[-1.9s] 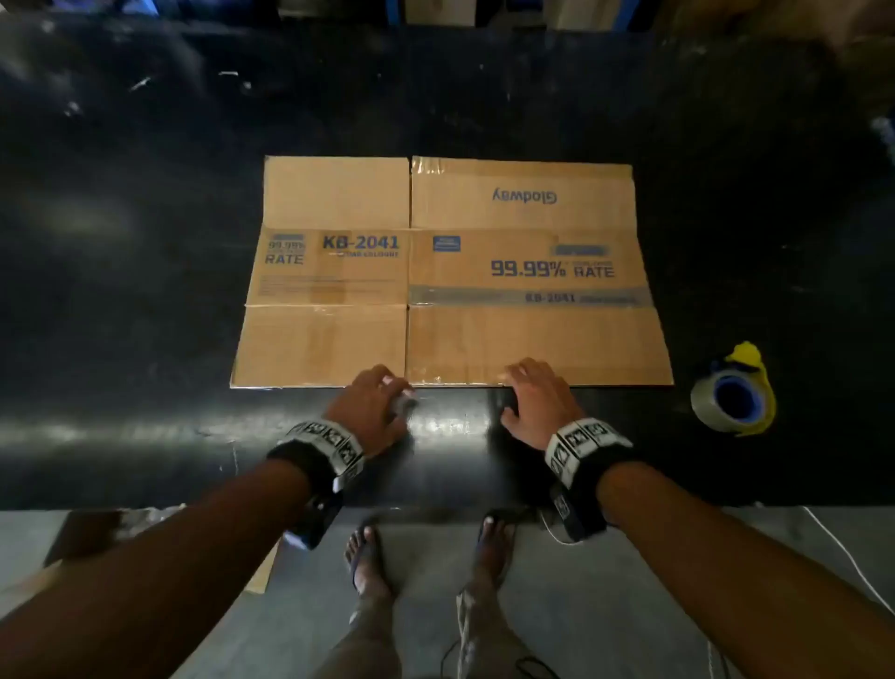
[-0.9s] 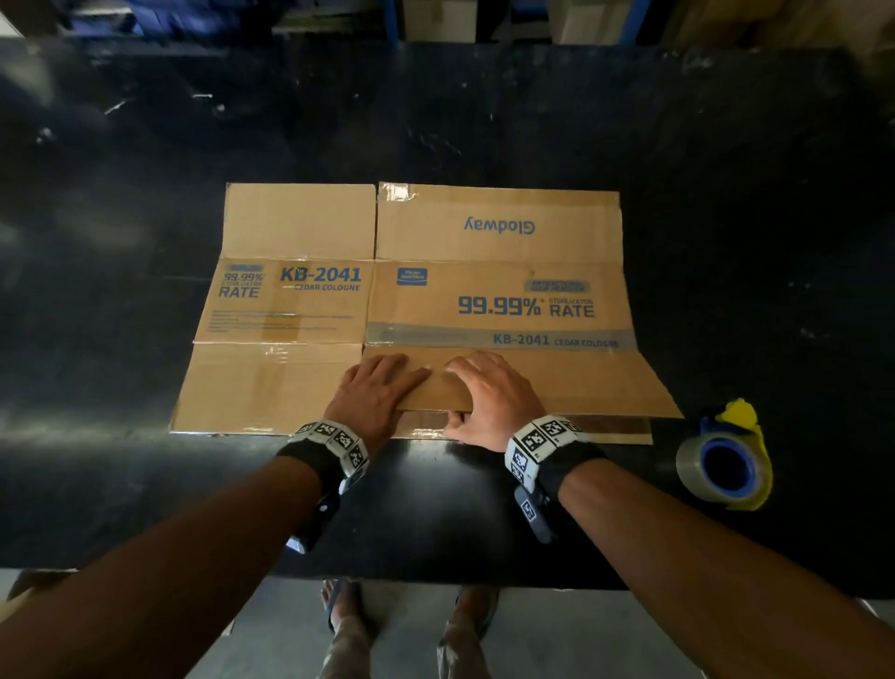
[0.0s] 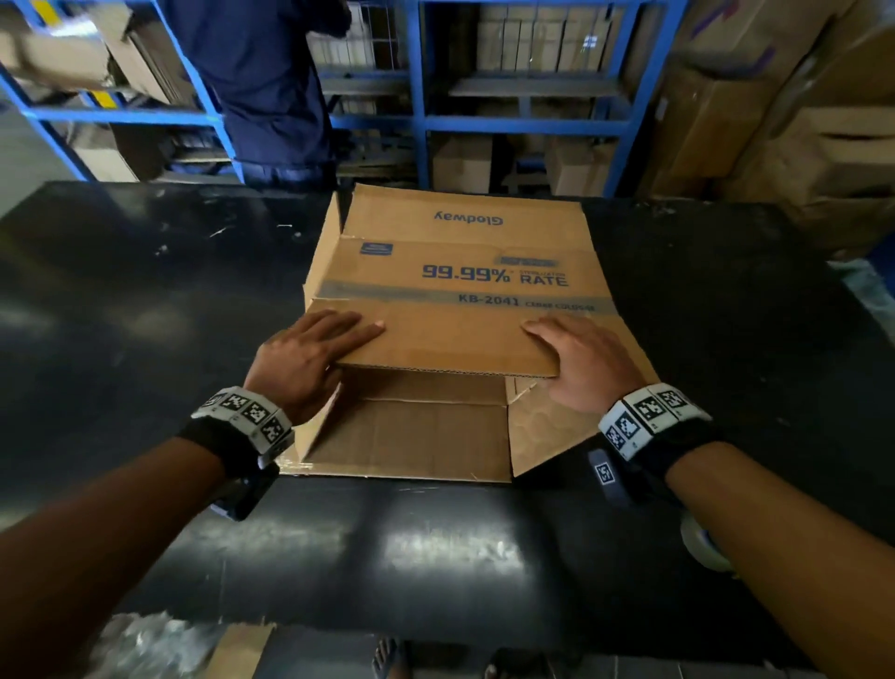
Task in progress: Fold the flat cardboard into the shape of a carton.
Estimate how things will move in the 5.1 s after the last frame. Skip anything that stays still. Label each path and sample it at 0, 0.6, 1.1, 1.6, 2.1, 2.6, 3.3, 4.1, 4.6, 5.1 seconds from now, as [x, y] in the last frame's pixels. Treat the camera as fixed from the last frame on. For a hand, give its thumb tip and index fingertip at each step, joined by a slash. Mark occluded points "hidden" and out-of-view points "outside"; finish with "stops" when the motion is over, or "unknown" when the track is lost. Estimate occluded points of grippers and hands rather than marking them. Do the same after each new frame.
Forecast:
brown cardboard carton: [459, 329] [416, 337] [404, 330] [421, 326] [426, 318] [428, 319] [447, 327] [441, 309] [432, 255] [435, 252]
left hand: [341, 371]/[376, 322] [304, 329]/[331, 286] [289, 376]/[317, 331] [308, 391]/[331, 340] [317, 389]/[336, 338] [315, 406]/[310, 341] [343, 465]/[337, 434] [313, 406]/[307, 379] [286, 347]/[280, 310] [302, 320]/[292, 292]
right hand: [539, 383]/[525, 328] [545, 343]/[525, 275] [523, 395]/[501, 322] [597, 441]/[556, 343] [515, 405]/[520, 356] [507, 422]/[520, 371] [519, 473]/[537, 448] [543, 416]/[550, 387] [559, 359]/[574, 316] [546, 340]/[567, 300]

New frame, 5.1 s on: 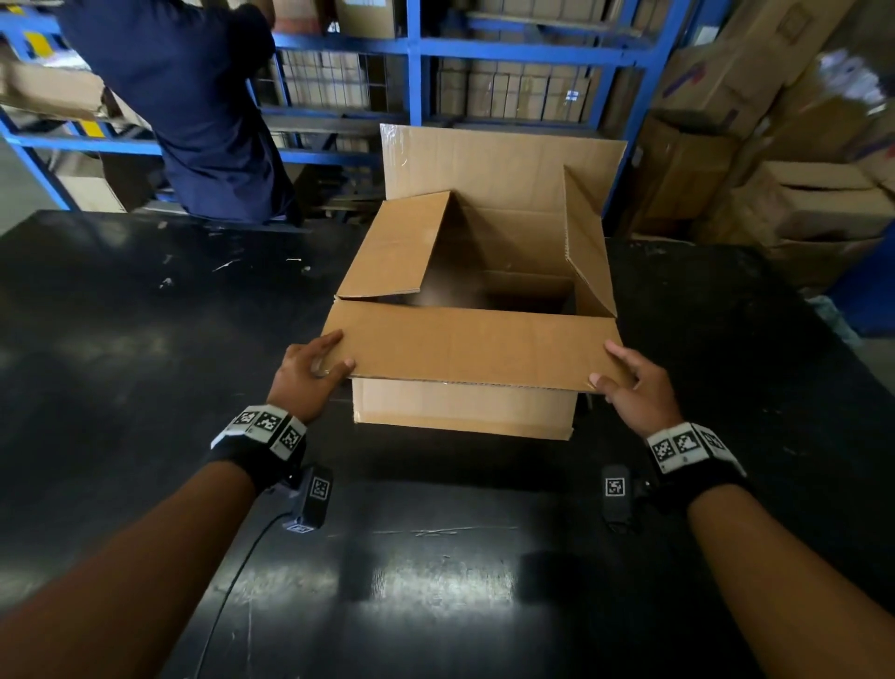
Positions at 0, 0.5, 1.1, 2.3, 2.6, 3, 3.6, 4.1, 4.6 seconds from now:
brown cardboard carton: [478, 294] [459, 369] [480, 409] [497, 407] [498, 407] [500, 400] [481, 405] [476, 412] [471, 410]
left hand: [352, 360]/[338, 332] [321, 425]/[317, 402] [361, 490]/[358, 460] [348, 493]/[353, 428] [370, 485]/[370, 420] [398, 414]/[364, 408] [397, 424]/[339, 402] [396, 434]/[339, 394] [511, 450]/[505, 411]
right hand: [589, 379]/[605, 340] [575, 431]/[581, 406] [631, 500]/[629, 465] [655, 552]/[651, 442] [627, 488]/[616, 431] [618, 423]/[634, 408] [571, 433]/[620, 412] [566, 440]/[617, 420] [564, 437]/[613, 404]

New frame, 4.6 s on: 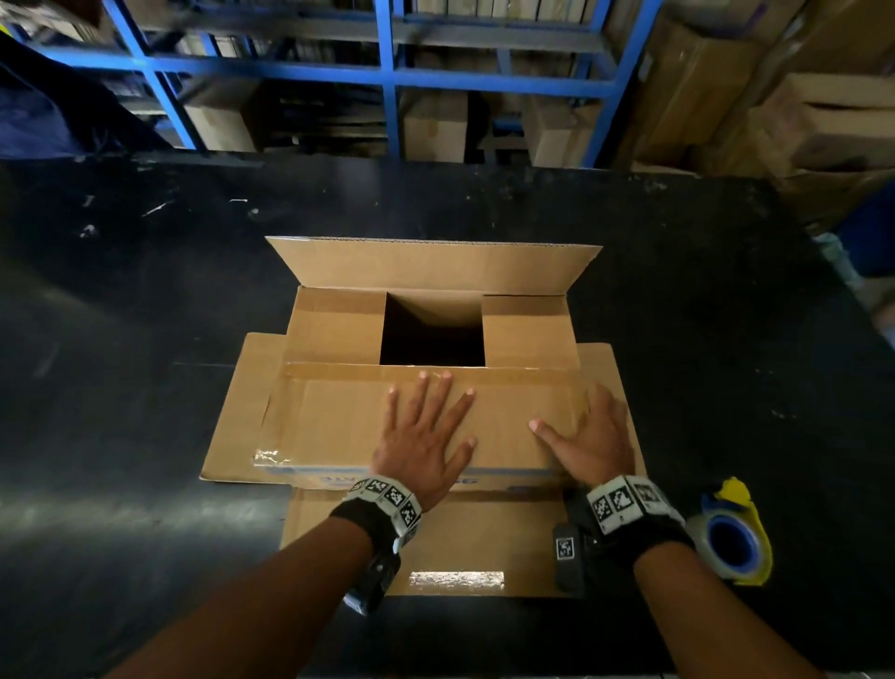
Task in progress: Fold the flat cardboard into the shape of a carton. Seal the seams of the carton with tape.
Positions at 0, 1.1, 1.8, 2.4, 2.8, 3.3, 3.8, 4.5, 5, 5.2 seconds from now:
brown cardboard carton: [428, 389] [434, 392] [457, 395] [450, 394] [444, 389] [439, 388] [417, 395] [393, 388] stops
yellow and blue tape dispenser: [731, 535] [731, 535] [740, 527] [750, 420] [591, 337] [547, 331] [340, 302] [281, 312] [273, 310] [264, 308]
left hand: [471, 437]/[466, 390] [507, 411]/[499, 364] [513, 410]/[504, 367] [510, 411]/[503, 368] [509, 413]/[502, 368] [349, 385]/[340, 347] [347, 392]/[337, 356] [288, 319]/[287, 306] [296, 328]/[295, 310] [300, 322]/[296, 309]
right hand: [532, 420]/[591, 379] [511, 407]/[523, 361] [723, 540]/[750, 531] [692, 413]/[713, 395] [544, 352]/[561, 318] [546, 354]/[561, 325] [384, 339]/[394, 299] [345, 349]/[353, 310] [342, 348]/[349, 307] [337, 349]/[338, 298]

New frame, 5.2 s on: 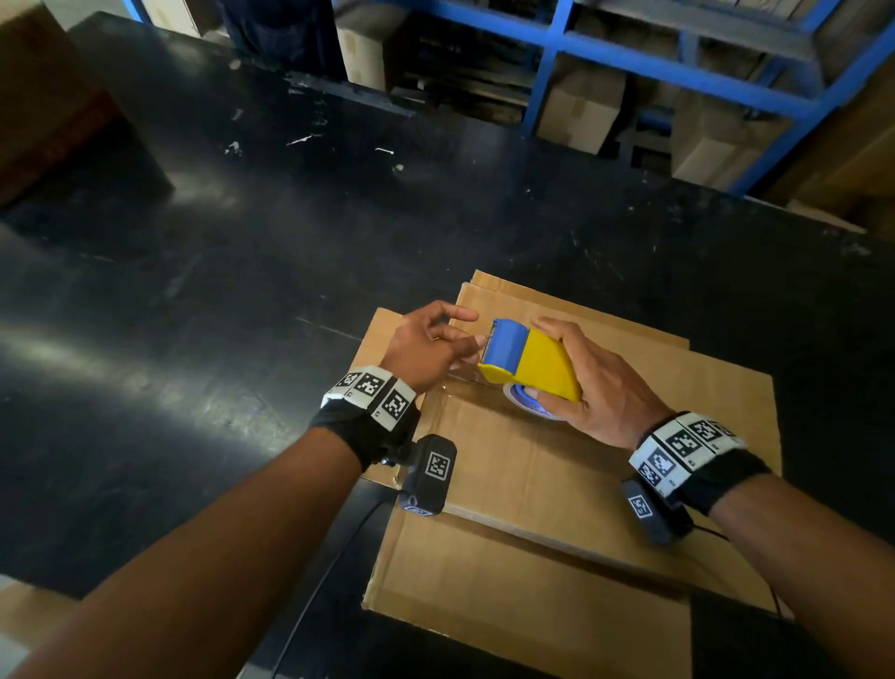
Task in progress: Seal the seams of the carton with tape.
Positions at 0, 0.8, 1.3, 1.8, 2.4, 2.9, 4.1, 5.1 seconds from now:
brown cardboard carton: [565, 448] [565, 448] [565, 448] [557, 447] [601, 449] [636, 463] [622, 455] [662, 461]
yellow and blue tape dispenser: [529, 364] [509, 377] [505, 375] [507, 378] [720, 436] [761, 460] [891, 518] [875, 530]
left hand: [479, 339]/[472, 319] [411, 345]/[402, 331] [423, 379]/[425, 358] [457, 409]/[468, 341] [469, 426]/[476, 343] [573, 472]/[577, 377] [617, 482]/[619, 385] [806, 553]/[804, 506]
right hand: [530, 392]/[535, 326] [510, 398]/[499, 347] [505, 397]/[496, 349] [513, 400]/[494, 350] [731, 465]/[694, 402] [777, 488]/[737, 425] outside/[858, 485] [869, 548]/[846, 500]

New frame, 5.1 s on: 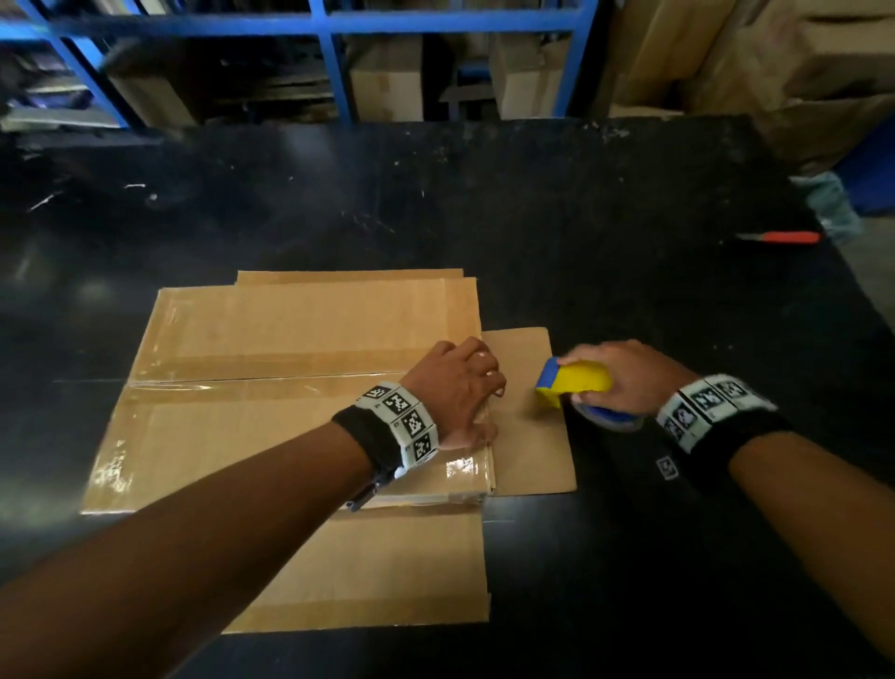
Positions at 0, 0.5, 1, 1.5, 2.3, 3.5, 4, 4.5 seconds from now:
brown cardboard carton: [308, 395] [286, 421] [286, 421] [286, 421] [286, 421] [287, 410] [294, 410] [299, 403]
yellow and blue tape dispenser: [580, 384] [565, 419] [485, 470] [459, 519] [470, 387] [463, 397] [477, 527] [474, 618]
left hand: [498, 429]/[504, 386] [511, 337]/[522, 322] [456, 384]/[482, 350] [441, 256]/[457, 224] [455, 262]/[471, 244] [414, 538]/[435, 402] [398, 510]/[437, 402] [401, 511]/[435, 401]
right hand: [575, 402]/[558, 366] [543, 456]/[589, 392] [455, 502]/[520, 437] [403, 546]/[482, 480] [434, 402]/[492, 351] [441, 412]/[493, 364] [441, 553]/[505, 491] [444, 640]/[500, 577]

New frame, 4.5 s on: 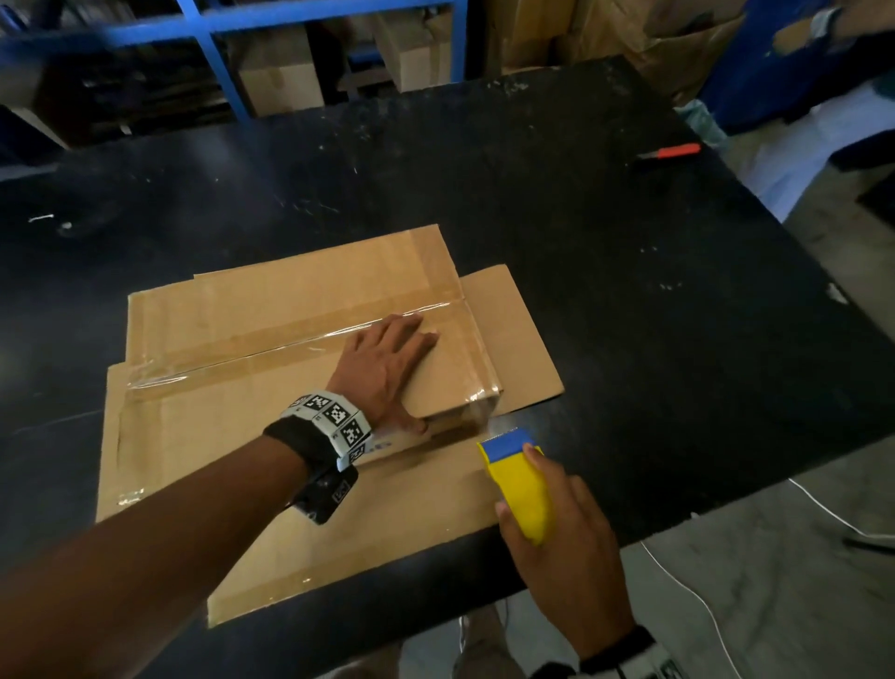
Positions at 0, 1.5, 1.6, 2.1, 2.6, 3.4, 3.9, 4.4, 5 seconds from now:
brown cardboard carton: [305, 367] [332, 366] [335, 363] [384, 353] [402, 348] stops
yellow and blue tape dispenser: [516, 482] [224, 391] [208, 394] [212, 400] [199, 434] [180, 430] [191, 391] [215, 390] [207, 404]
left hand: [427, 433]/[430, 333] [129, 474]/[108, 433] [131, 476]/[118, 433] [237, 490]/[204, 444] [166, 386]/[170, 370] [170, 305]/[167, 275] [208, 289]/[204, 264] [218, 303]/[226, 291] [213, 314]/[231, 307]
right hand: [498, 505]/[528, 447] [219, 425]/[235, 351] [205, 427]/[218, 354] [200, 427]/[229, 361] [197, 470]/[215, 395] [171, 468]/[196, 390] [175, 421]/[208, 351] [202, 417]/[229, 355] [189, 432]/[225, 366]

